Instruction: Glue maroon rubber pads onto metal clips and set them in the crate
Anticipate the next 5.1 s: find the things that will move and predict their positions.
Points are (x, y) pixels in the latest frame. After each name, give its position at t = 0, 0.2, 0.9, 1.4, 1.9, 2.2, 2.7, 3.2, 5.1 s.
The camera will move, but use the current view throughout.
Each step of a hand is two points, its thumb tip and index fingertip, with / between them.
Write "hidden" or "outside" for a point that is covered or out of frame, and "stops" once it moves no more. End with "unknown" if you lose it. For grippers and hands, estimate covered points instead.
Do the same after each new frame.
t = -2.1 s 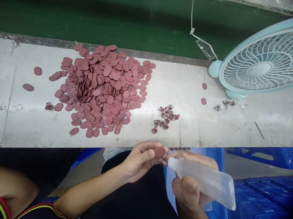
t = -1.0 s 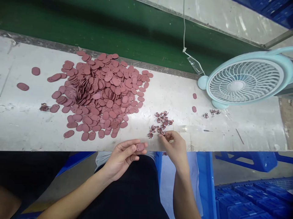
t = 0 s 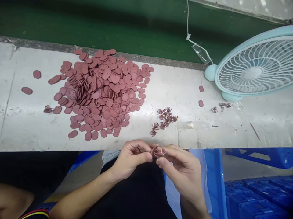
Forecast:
maroon oval rubber pad: (155, 152) (156, 152) (159, 154) (160, 152) (181, 151) (211, 165) (195, 152) (194, 150) hidden
maroon and silver metal clip: (160, 154) (161, 152) (163, 154) (163, 152) (185, 150) (217, 164) (198, 152) (197, 150) hidden
maroon oval rubber pad: hidden hidden hidden hidden hidden hidden hidden (142, 143) (162, 150)
left hand: (153, 155)/(151, 153) (154, 156)/(152, 155) (155, 156)/(156, 159) (155, 154)/(157, 156) (144, 144)/(147, 136) (125, 134)/(131, 127) (134, 138)/(140, 132) (141, 141)/(143, 138) (160, 154)/(161, 144)
right hand: (159, 159)/(159, 151) (160, 158)/(157, 152) (163, 162)/(159, 152) (162, 159)/(160, 151) (185, 156)/(186, 150) (216, 161)/(214, 160) (192, 148)/(194, 147) (191, 147)/(193, 146) unknown

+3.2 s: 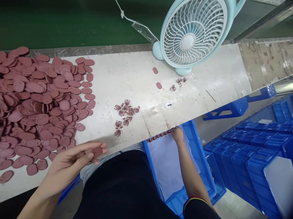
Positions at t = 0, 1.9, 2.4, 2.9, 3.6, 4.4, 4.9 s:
maroon oval rubber pad: (97, 152) (111, 153) (111, 153) (110, 153) (90, 149) (101, 152) (103, 151)
maroon and silver metal clip: hidden (109, 124) (109, 124) (109, 124) (109, 124) (94, 154) (95, 152)
left hand: (94, 150)/(99, 145) (108, 159)/(112, 145) (108, 159)/(111, 145) (107, 159)/(109, 145) (85, 152)/(88, 143) (99, 157)/(99, 149) (103, 157)/(99, 152)

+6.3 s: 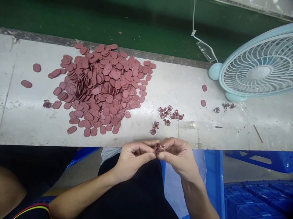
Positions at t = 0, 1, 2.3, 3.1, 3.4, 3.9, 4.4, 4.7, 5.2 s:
translucent glue bottle: (202, 126) (202, 126) (202, 126) (199, 154) (196, 156) (195, 160) (196, 161) (202, 141) (200, 128)
maroon oval rubber pad: (157, 150) (214, 161) hidden hidden hidden hidden hidden hidden hidden
maroon and silver metal clip: (161, 148) (218, 161) hidden hidden hidden hidden hidden hidden hidden
maroon oval rubber pad: hidden hidden (140, 141) (162, 143) (160, 144) (159, 146) (158, 147) (157, 147) (148, 141)
right hand: (159, 155)/(163, 151) (217, 157)/(215, 158) (226, 154)/(213, 151) (201, 158)/(190, 144) (195, 158)/(186, 142) (193, 160)/(185, 145) (195, 163)/(184, 147) (212, 138)/(196, 131) (187, 135)/(183, 130)

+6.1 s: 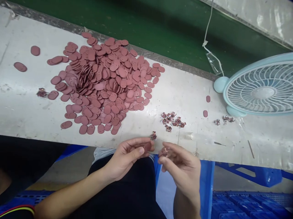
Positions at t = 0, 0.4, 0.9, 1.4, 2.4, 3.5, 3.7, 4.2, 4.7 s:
maroon oval rubber pad: (147, 147) (150, 152) (152, 154) (153, 154) (156, 153) (197, 162) (196, 159) (195, 158) hidden
maroon and silver metal clip: (165, 152) (153, 152) (154, 154) (156, 153) (159, 151) (199, 164) (198, 160) (196, 159) hidden
maroon oval rubber pad: hidden hidden hidden hidden hidden hidden (147, 132) (139, 138) (137, 138)
left hand: (145, 148)/(149, 140) (146, 156)/(150, 144) (148, 157)/(146, 158) (149, 157)/(149, 160) (150, 157)/(152, 159) (149, 124)/(148, 117) (148, 133)/(149, 127) (138, 135)/(138, 130) (136, 137)/(138, 132)
right hand: (162, 155)/(164, 144) (155, 158)/(153, 148) (156, 162)/(154, 153) (157, 160)/(155, 152) (159, 159)/(159, 153) (199, 162)/(198, 163) (196, 158)/(197, 157) (193, 155)/(195, 155) (231, 168)/(220, 164)

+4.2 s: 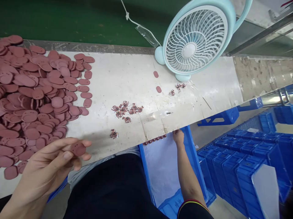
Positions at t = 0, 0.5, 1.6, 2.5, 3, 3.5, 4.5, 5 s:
translucent glue bottle: (158, 114) (158, 114) (136, 166) (126, 171) (153, 127) (161, 114) stops
maroon oval rubber pad: (78, 148) (81, 149) (103, 162) (97, 163) (94, 161) (72, 155) (86, 166) (90, 162)
maroon and silver metal clip: (114, 134) (114, 134) (114, 134) (114, 134) (114, 134) (114, 134) (106, 157) (107, 154)
left hand: (75, 146)/(74, 140) (79, 148)/(78, 142) (100, 171)/(103, 155) (95, 170)/(99, 154) (93, 167)/(95, 153) (68, 158)/(70, 148) (89, 172)/(87, 159) (91, 167)/(90, 169)
right hand: (172, 129)/(174, 128) (192, 127)/(186, 128) (118, 170)/(117, 153) (105, 180)/(105, 163) (156, 123)/(142, 124) (155, 124)/(143, 125) (93, 166)/(84, 160) (91, 165)/(90, 161)

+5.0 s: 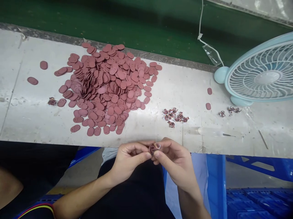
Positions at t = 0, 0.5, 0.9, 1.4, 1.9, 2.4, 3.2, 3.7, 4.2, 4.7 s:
translucent glue bottle: (208, 132) (208, 132) (208, 132) (208, 132) (208, 132) (208, 132) (208, 132) (206, 173) (204, 175) (203, 177)
maroon oval rubber pad: (152, 150) (154, 146) (179, 151) (212, 167) (196, 157) hidden hidden hidden hidden hidden
maroon and silver metal clip: (156, 148) (157, 145) (184, 152) (215, 167) (198, 158) hidden hidden hidden hidden hidden
maroon oval rubber pad: hidden hidden hidden (121, 122) (124, 135) (123, 135) (150, 146) (162, 156) stops
left hand: (151, 154)/(150, 155) (153, 152)/(153, 153) (138, 148)/(142, 139) (126, 123)/(122, 115) (122, 130)/(124, 128) (121, 132)/(120, 126) (147, 147)/(147, 141) (158, 157)/(164, 147) stops
right hand: (156, 152)/(155, 149) (157, 148)/(157, 146) (186, 153)/(185, 149) (215, 166)/(213, 165) (194, 154)/(196, 154) unknown

